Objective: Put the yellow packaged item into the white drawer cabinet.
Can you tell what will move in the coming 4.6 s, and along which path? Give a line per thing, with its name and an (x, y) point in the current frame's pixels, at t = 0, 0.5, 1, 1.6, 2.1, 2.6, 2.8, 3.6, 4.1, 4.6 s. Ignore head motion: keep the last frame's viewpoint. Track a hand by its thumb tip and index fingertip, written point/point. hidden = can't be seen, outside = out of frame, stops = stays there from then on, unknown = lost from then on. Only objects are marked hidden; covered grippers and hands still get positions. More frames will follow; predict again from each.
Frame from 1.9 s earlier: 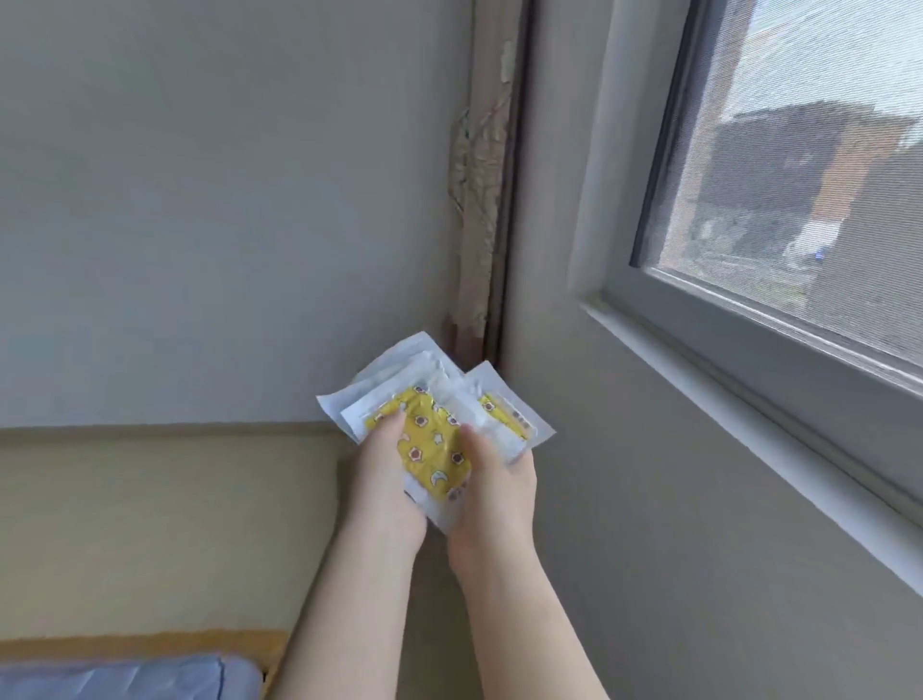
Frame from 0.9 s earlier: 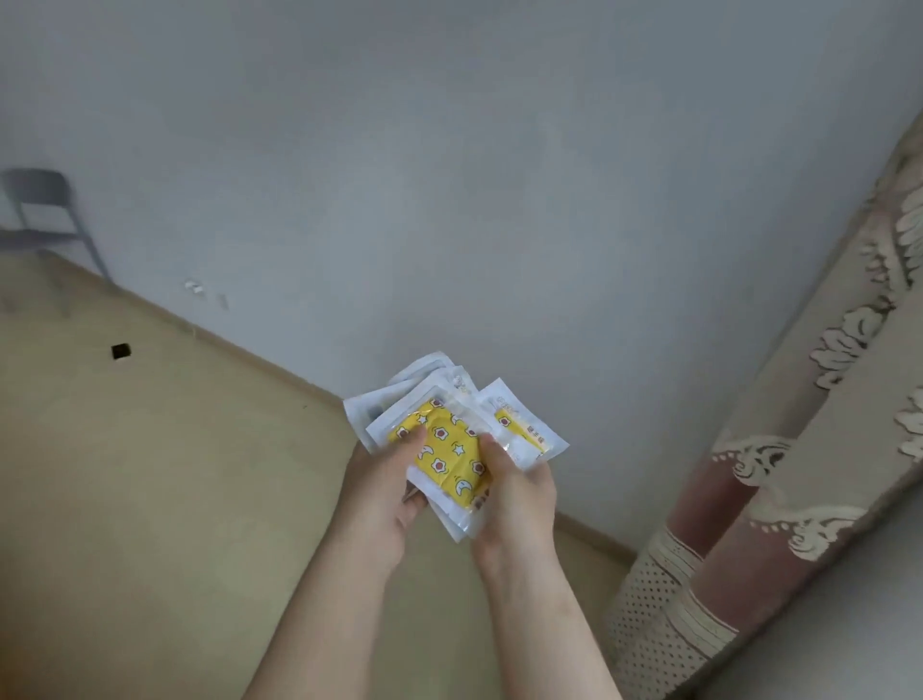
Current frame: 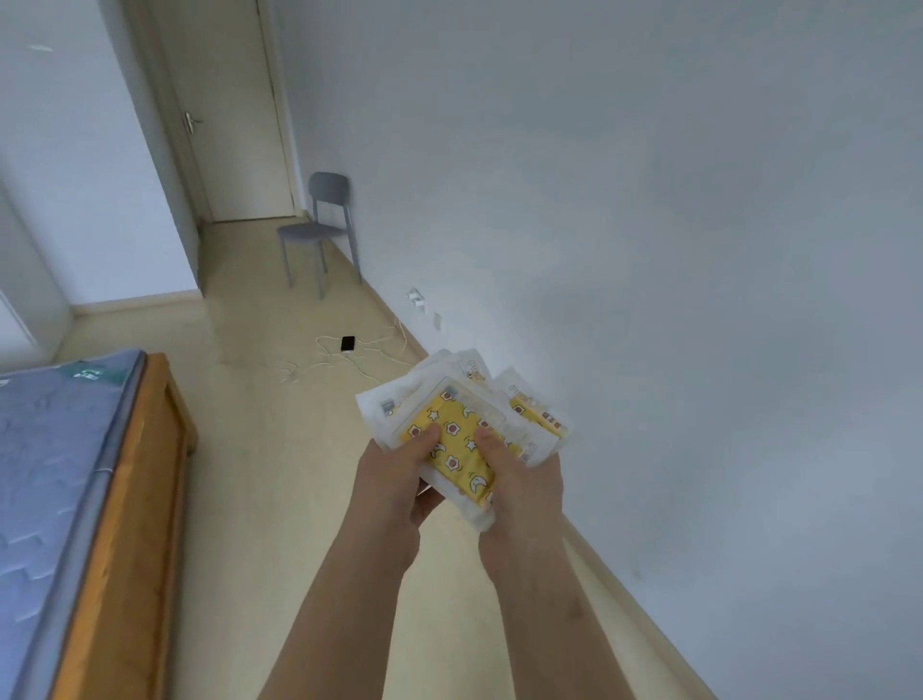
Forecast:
bunch of yellow and white packets: (459, 433) (381, 267) (283, 235) (230, 199) (146, 186) (32, 172) outside outside outside outside
left hand: (442, 425)/(440, 399) (369, 265)/(367, 257) (273, 233)/(271, 228) (209, 194)/(217, 192) (115, 183)/(123, 180) (33, 177)/(5, 170) outside outside outside outside
right hand: (469, 434)/(490, 401) (383, 267)/(397, 255) (286, 233)/(293, 227) (232, 193)/(235, 192) (148, 179)/(151, 181) (33, 165)/(38, 170) outside outside outside outside

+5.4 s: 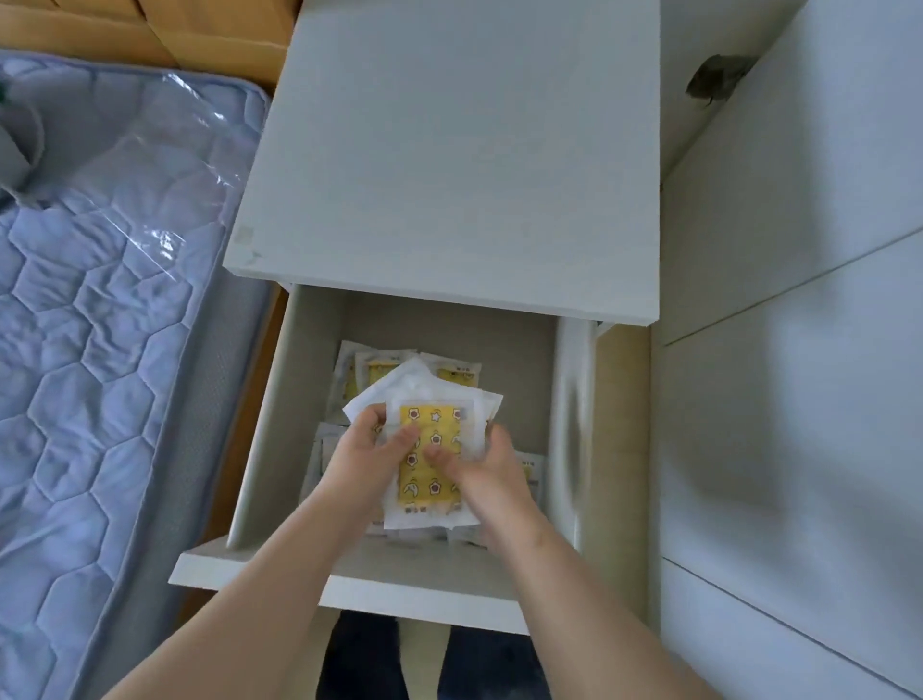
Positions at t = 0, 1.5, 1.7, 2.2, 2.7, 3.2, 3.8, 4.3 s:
bunch of yellow and white packets: (428, 445) (477, 387) (479, 391) (481, 391) (469, 400) (462, 400) (452, 398) (412, 457)
left hand: (412, 420)/(410, 414) (474, 411)/(464, 348) (479, 438)/(477, 355) (474, 428)/(480, 347) (461, 427)/(475, 350) (447, 420)/(443, 343) (443, 411)/(432, 342) (442, 560)/(445, 431)
right hand: (416, 441)/(450, 416) (484, 393)/(514, 366) (498, 418)/(507, 366) (477, 406)/(503, 359) (488, 403)/(501, 363) (477, 401)/(500, 365) (454, 412)/(494, 369) (456, 556)/(559, 519)

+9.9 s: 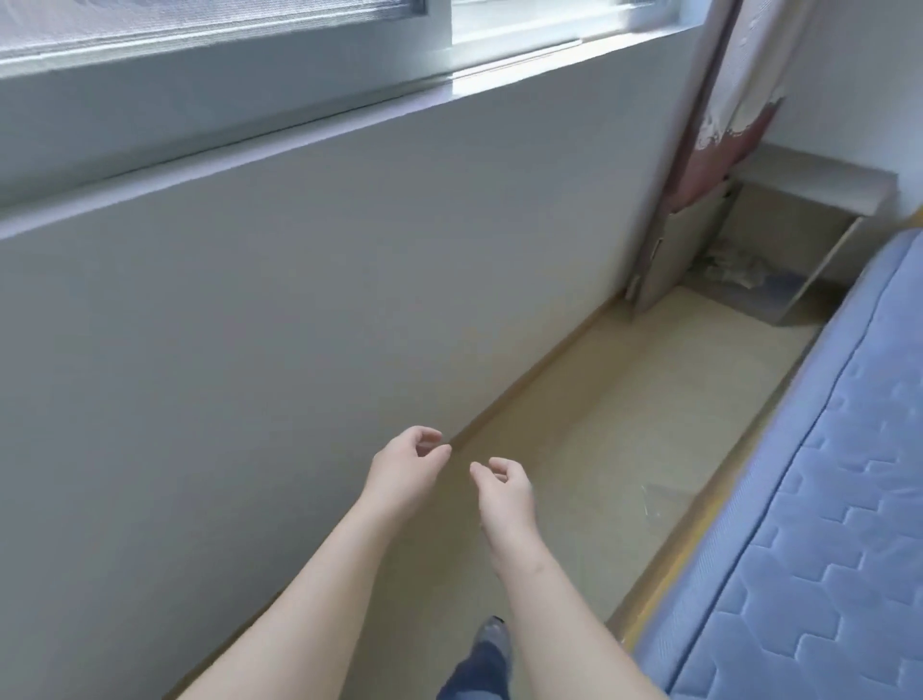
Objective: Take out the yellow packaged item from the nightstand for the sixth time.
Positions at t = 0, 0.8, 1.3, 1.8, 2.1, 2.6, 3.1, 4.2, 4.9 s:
bunch of yellow and white packets: hidden (735, 274) (735, 274) (735, 274) (735, 274) (735, 274) (737, 272) (731, 286) (721, 291)
left hand: (445, 439)/(446, 429) (681, 214)/(681, 217) (770, 178)/(768, 183) (805, 155)/(802, 160) (810, 157)/(810, 161) (773, 213)/(772, 215) (726, 273)/(724, 268) (709, 282)/(701, 276) (720, 286)/(702, 288)
right hand: (477, 460)/(486, 454) (691, 230)/(696, 240) (783, 189)/(784, 199) (828, 169)/(828, 178) (831, 166)/(830, 175) (789, 225)/(788, 229) (742, 277)/(743, 277) (732, 293)/(728, 281) (726, 305)/(726, 289)

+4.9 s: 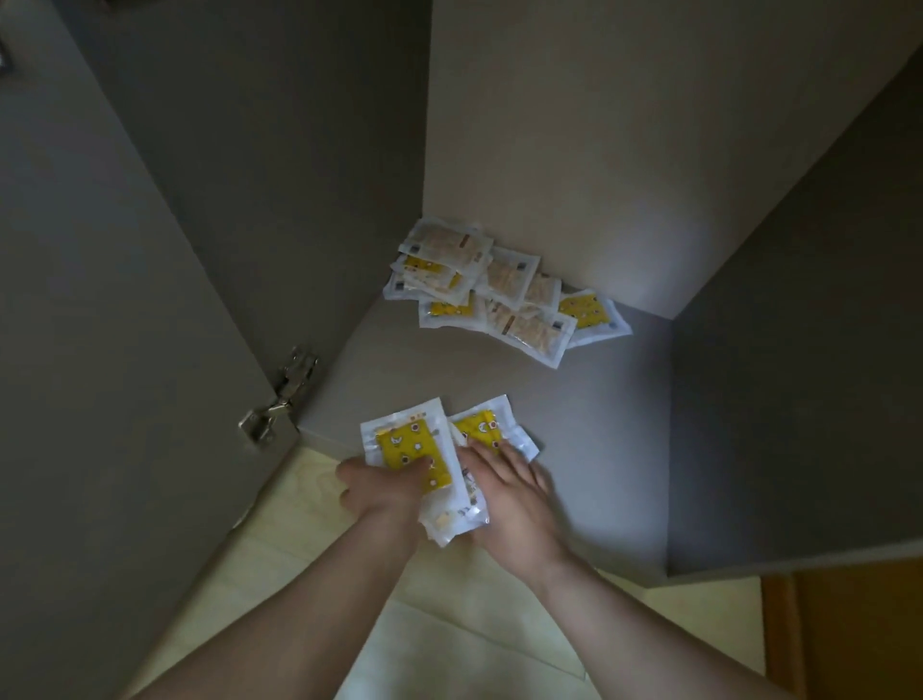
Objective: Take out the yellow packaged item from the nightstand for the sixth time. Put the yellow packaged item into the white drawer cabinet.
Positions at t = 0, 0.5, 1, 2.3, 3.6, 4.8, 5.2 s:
bunch of yellow and white packets: (444, 462) (425, 471) (380, 496) hidden hidden hidden hidden
left hand: (430, 460)/(373, 465) (419, 472)/(423, 469) (374, 477)/(376, 469) unknown
right hand: (463, 562)/(454, 466) (458, 531)/(467, 456) (460, 504)/(441, 484) unknown

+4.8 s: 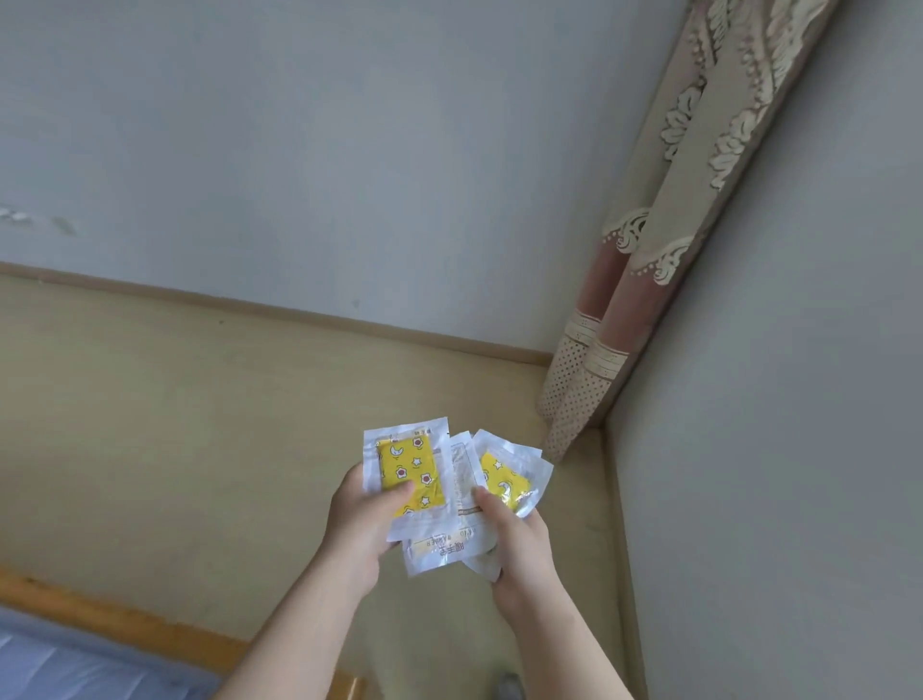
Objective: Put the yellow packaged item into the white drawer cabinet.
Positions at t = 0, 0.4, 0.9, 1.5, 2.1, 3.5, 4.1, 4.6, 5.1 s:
bunch of yellow and white packets: (450, 491) (423, 314) (257, 252) (32, 186) outside outside outside hidden hidden
left hand: (413, 482)/(408, 461) (402, 318)/(400, 306) (239, 258)/(227, 255) (10, 186)/outside outside outside outside unknown
right hand: (472, 494)/(468, 480) (441, 315)/(435, 310) (273, 245)/(265, 242) (44, 181)/(32, 178) outside outside outside unknown

